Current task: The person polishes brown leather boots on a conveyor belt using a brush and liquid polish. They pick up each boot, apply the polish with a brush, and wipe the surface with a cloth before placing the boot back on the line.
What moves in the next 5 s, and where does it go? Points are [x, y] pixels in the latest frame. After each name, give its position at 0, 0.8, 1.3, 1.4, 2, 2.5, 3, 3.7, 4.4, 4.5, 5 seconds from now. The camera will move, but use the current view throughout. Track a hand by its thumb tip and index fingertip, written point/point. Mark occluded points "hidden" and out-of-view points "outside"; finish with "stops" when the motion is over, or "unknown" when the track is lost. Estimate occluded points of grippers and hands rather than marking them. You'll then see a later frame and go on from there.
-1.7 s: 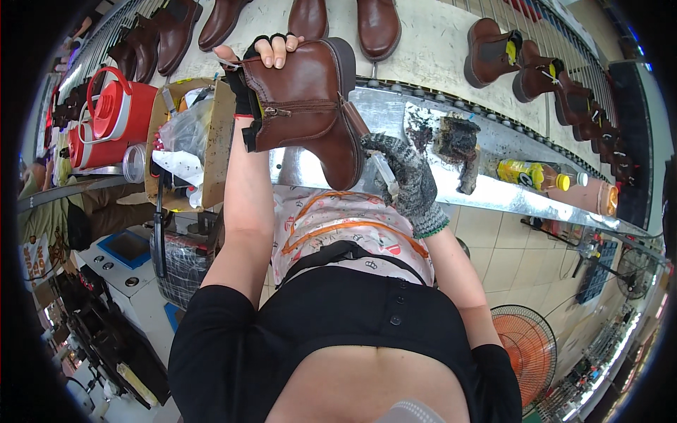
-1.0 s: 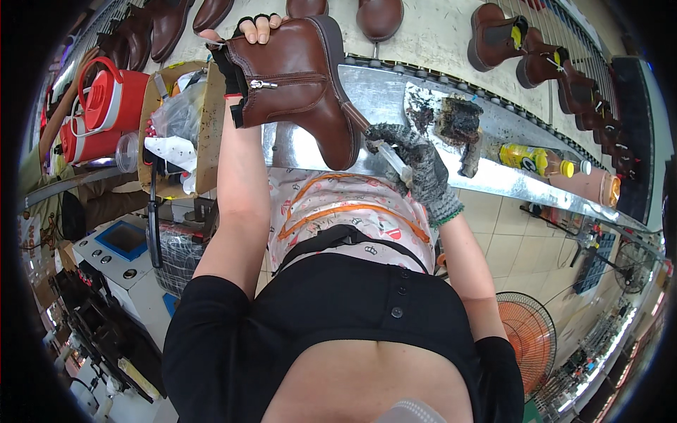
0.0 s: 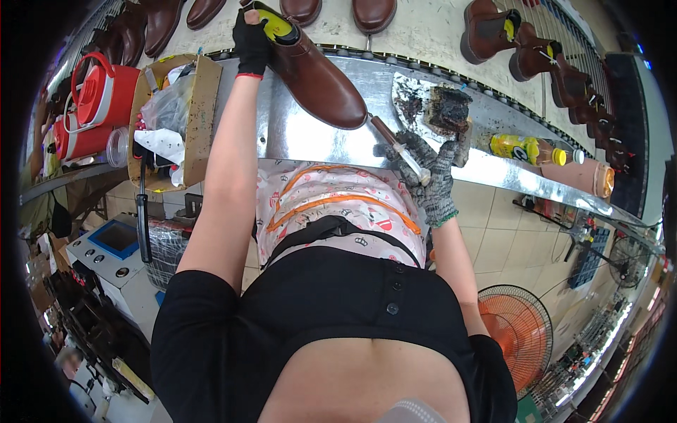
brown leather ankle boot: [310, 74] [319, 106] [346, 123] [347, 124] [351, 128] [364, 119] [369, 106] [443, 9] [459, 17] stops
brown leather ankle boot: [373, 14] [373, 14] [373, 14] [373, 14] [373, 14] [373, 14] [373, 14] [373, 14] outside outside [366, 18]
syringe-like polish applicator: [400, 149] [412, 137] [407, 153] [407, 160] [411, 183] [436, 211] [443, 213] [424, 158] [422, 168] [421, 168] [426, 160]
left hand: [241, 18]/[250, 16] [276, 101]/[233, 89] [322, 162]/[296, 123] [328, 166]/[311, 128] [336, 170]/[333, 141] [344, 144]/[347, 127] [336, 121]/[347, 112] outside outside outside [358, 8]/[346, 8]
right hand: [455, 139]/[400, 134] [452, 140]/[419, 129] [411, 165]/[408, 143] [408, 175]/[405, 152] [415, 195]/[409, 174] [443, 231]/[436, 205] [465, 230]/[449, 203] [417, 162]/[421, 152] [415, 173]/[418, 160] [416, 173]/[418, 159] [418, 165]/[423, 153]

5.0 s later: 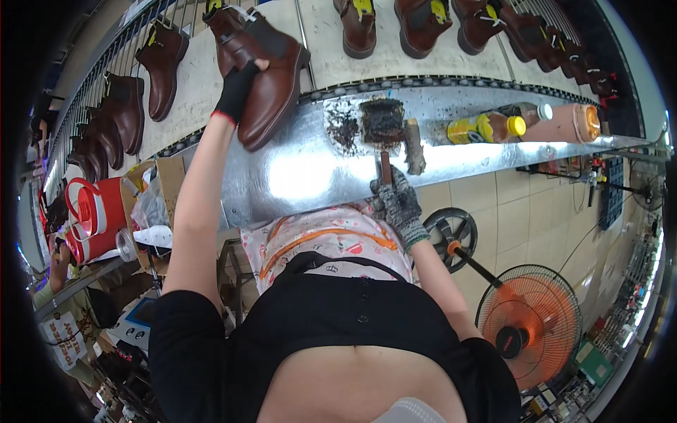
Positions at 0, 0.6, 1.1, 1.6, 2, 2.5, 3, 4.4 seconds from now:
brown leather ankle boot: [264, 76] [259, 166] [255, 177] [243, 187] [227, 189] [224, 197] [225, 200] [214, 158]
syringe-like polish applicator: [387, 176] [417, 161] [415, 164] [408, 174] [404, 183] [324, 170] [318, 180] [297, 170]
left hand: [264, 62]/[260, 63] [271, 170]/[241, 151] [198, 102]/[237, 88] [175, 112]/[232, 121] [141, 219]/[208, 189] [154, 236]/[217, 210] [156, 243]/[220, 214] [132, 151]/[173, 136]
right hand: [379, 185]/[384, 169] [418, 173]/[421, 152] [411, 179]/[418, 159] [404, 180]/[409, 162] [409, 193]/[409, 176] [372, 215]/[325, 182] [362, 213]/[314, 182] [316, 180]/[296, 172]

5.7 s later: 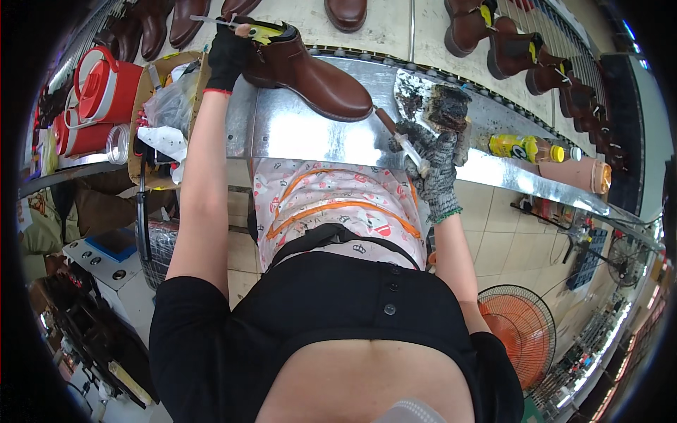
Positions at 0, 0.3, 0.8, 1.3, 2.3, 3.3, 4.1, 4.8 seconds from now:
brown leather ankle boot: [301, 74] [305, 84] [329, 111] [349, 121] [344, 127] [349, 115] outside [427, 4]
brown leather ankle boot: [346, 14] [346, 14] [346, 14] [346, 14] [346, 14] [346, 14] [346, 14] outside
syringe-like polish applicator: [402, 142] [408, 133] [407, 132] [398, 139] [407, 181] [441, 218] [422, 152] [426, 160]
left hand: [245, 25]/[234, 22] [255, 54]/[226, 40] [304, 119]/[259, 104] [326, 159]/[291, 131] [320, 176]/[311, 143] [312, 144]/[320, 130] [417, 1]/outside [376, 15]/outside
right hand: [445, 128]/[404, 127] [433, 136]/[425, 129] [413, 141]/[411, 119] [404, 148]/[396, 132] [414, 188]/[403, 172] [450, 223]/[444, 200] [416, 162]/[420, 153] [420, 167]/[419, 159]

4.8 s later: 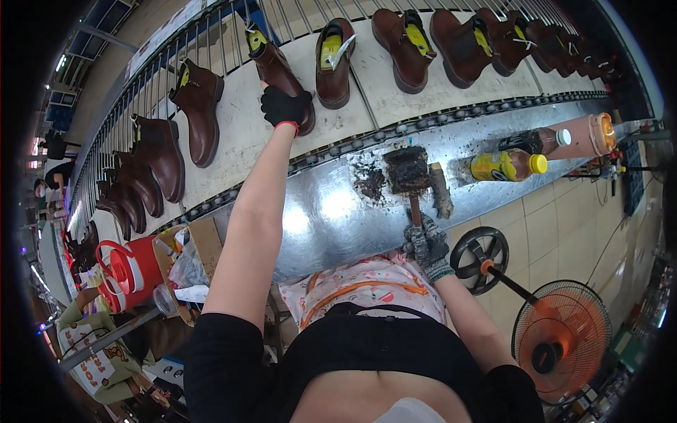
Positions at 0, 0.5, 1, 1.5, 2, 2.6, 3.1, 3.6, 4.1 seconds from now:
brown leather ankle boot: [280, 79] [257, 99] [282, 200] [289, 237] [268, 258] [272, 262] [272, 261] [265, 256] [248, 239]
syringe-like polish applicator: [417, 217] [417, 211] [420, 210] [433, 221] [432, 215] [359, 247] [349, 246] [334, 241] [310, 239]
left hand: [309, 95]/[261, 83] [283, 113]/[260, 100] [318, 245]/[270, 214] [240, 157]/[270, 144] [195, 206]/[238, 231] [195, 244]/[252, 259] [197, 248]/[255, 257] [187, 227]/[237, 245] [170, 220]/[205, 232]
right hand: [413, 228]/[411, 217] [413, 224]/[411, 210] [415, 219]/[413, 208] [431, 230]/[432, 212] [431, 226]/[433, 216] [388, 274]/[353, 251] [382, 270]/[342, 249] [374, 271]/[333, 247] [336, 257]/[309, 239]

